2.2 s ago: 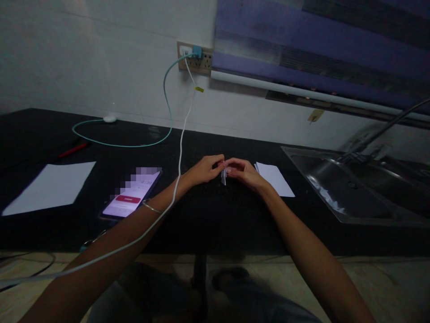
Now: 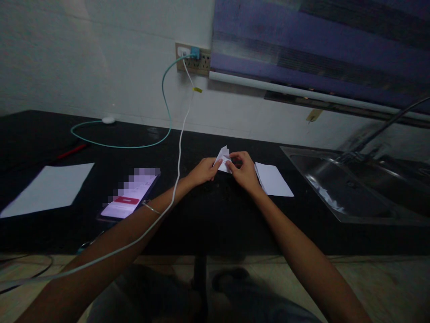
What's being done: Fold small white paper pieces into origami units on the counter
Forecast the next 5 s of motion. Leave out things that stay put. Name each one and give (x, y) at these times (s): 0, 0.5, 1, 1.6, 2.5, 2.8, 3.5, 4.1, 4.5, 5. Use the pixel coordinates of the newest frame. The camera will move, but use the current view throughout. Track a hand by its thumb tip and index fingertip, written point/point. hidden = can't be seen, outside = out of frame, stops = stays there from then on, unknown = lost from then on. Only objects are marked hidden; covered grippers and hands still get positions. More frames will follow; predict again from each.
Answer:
small folded white origami paper: (224, 160) (225, 159) (224, 156) (227, 170) (227, 168) (227, 167) (226, 163) (228, 157) (226, 161) (224, 163)
left hand: (223, 161)/(219, 173) (224, 162)/(222, 170) (225, 162)/(222, 170) (222, 169)/(222, 165) (222, 168)/(222, 167) (222, 168)/(224, 165) (222, 164)/(223, 159) (215, 151)/(215, 148) (226, 169)/(227, 164) (226, 164)/(225, 167)
right hand: (228, 162)/(228, 157) (228, 161)/(229, 162) (226, 161)/(226, 161) (228, 170)/(229, 170) (229, 167)/(229, 170) (229, 166)/(228, 168) (230, 165)/(226, 160) (234, 163)/(229, 156) (230, 165)/(225, 160) (227, 164)/(224, 160)

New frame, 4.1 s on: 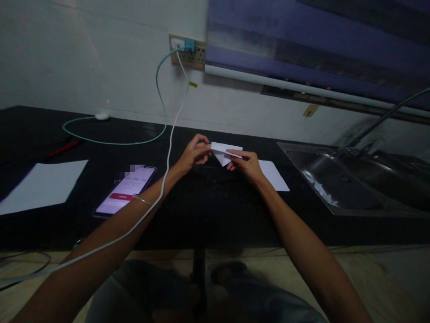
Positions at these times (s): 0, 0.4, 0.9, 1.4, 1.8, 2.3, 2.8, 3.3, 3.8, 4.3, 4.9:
small folded white origami paper: (224, 153) (223, 157) (221, 158) (220, 158) (218, 159) (218, 162) (219, 163) (221, 161) (221, 167) (224, 163) (222, 156)
left hand: (211, 146)/(211, 144) (223, 164)/(224, 160) (222, 160)/(221, 162) (221, 165)/(218, 167) (220, 164)/(216, 167) (217, 148)/(217, 163) (215, 156)/(221, 166) (224, 165)/(221, 171) (225, 170)/(211, 178) (224, 160)/(211, 178) (220, 156)/(217, 164)
right hand: (230, 158)/(225, 151) (226, 160)/(222, 156) (224, 160)/(220, 155) (224, 162)/(219, 158) (224, 163)/(218, 159) (226, 166)/(217, 163) (229, 165)/(217, 162) (229, 159)/(224, 147) (220, 166)/(222, 168) (228, 159)/(226, 164) (229, 155)/(227, 158)

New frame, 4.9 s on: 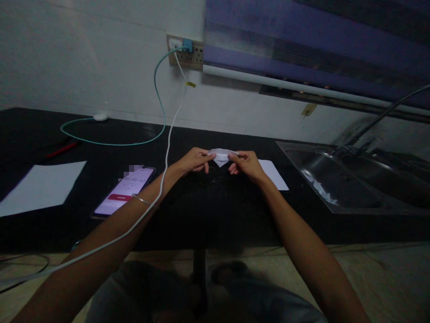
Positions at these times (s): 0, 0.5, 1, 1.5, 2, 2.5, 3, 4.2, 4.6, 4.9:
small folded white origami paper: (221, 156) (221, 154) (221, 152) (222, 149) (223, 148) (218, 150) (219, 147) (213, 154) (214, 156) (215, 161)
left hand: (219, 156)/(216, 164) (219, 156)/(221, 154) (219, 153)/(222, 154) (218, 152)/(220, 147) (220, 150)/(220, 155) (221, 151)/(222, 160) (214, 142)/(219, 153) (211, 153)/(211, 151) (212, 156)/(210, 157) (215, 160)/(213, 164)
right hand: (228, 154)/(226, 158) (228, 154)/(227, 151) (227, 150)/(227, 154) (228, 152)/(231, 151) (228, 150)/(231, 150) (226, 151)/(226, 151) (229, 149)/(228, 149) (222, 165)/(221, 160) (223, 164)/(223, 161) (223, 169)/(221, 166)

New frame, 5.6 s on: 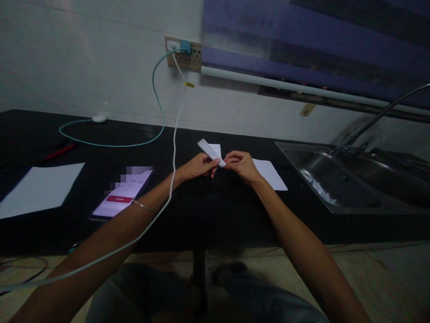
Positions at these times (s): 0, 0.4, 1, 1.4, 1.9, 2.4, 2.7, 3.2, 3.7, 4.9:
small folded white origami paper: (212, 152) (208, 147) (208, 146) (210, 147) (217, 145) (211, 147) (212, 160) (216, 167) stops
left hand: (223, 163)/(218, 171) (218, 156)/(214, 167) (217, 153)/(213, 165) (217, 155)/(211, 167) (215, 148)/(213, 157) (208, 144)/(206, 150) (216, 152)/(213, 159) (222, 158)/(219, 166) (220, 164)/(221, 168) (216, 159)/(213, 168)
right hand: (223, 166)/(225, 162) (226, 153)/(227, 153) (218, 155)/(217, 155) (216, 158)/(216, 158) (221, 156)/(220, 158) (213, 159)/(213, 165) (225, 153)/(224, 156) (222, 159)/(223, 162) (222, 159)/(222, 162) (224, 156)/(223, 155)

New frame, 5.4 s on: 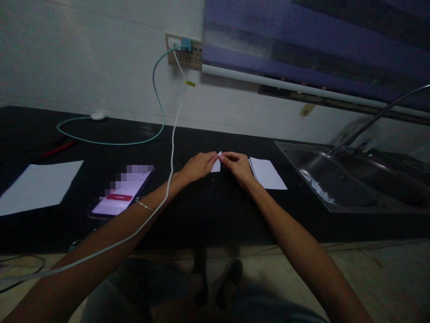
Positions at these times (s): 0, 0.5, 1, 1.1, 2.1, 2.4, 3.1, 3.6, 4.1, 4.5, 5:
small folded white origami paper: (216, 164) (218, 167) (218, 168) (219, 167) (218, 156) (216, 158) (215, 159) (214, 162) (214, 153) stops
left hand: (218, 158)/(217, 164) (219, 161)/(216, 170) (218, 169)/(221, 168) (218, 170)/(221, 169) (212, 144)/(219, 157) (220, 157)/(221, 163) (219, 152)/(219, 165) (217, 154)/(214, 163) (218, 158)/(213, 169) (216, 154)/(215, 151) (216, 156)/(216, 151)
right hand: (219, 157)/(219, 156) (223, 157)/(222, 156) (221, 158)/(220, 157) (221, 156)/(222, 155) (225, 156)/(222, 154) (224, 156)/(220, 154) (219, 155)/(219, 155) (216, 157)/(216, 159) (219, 153)/(218, 147) (218, 159)/(217, 152) (221, 152)/(219, 151)

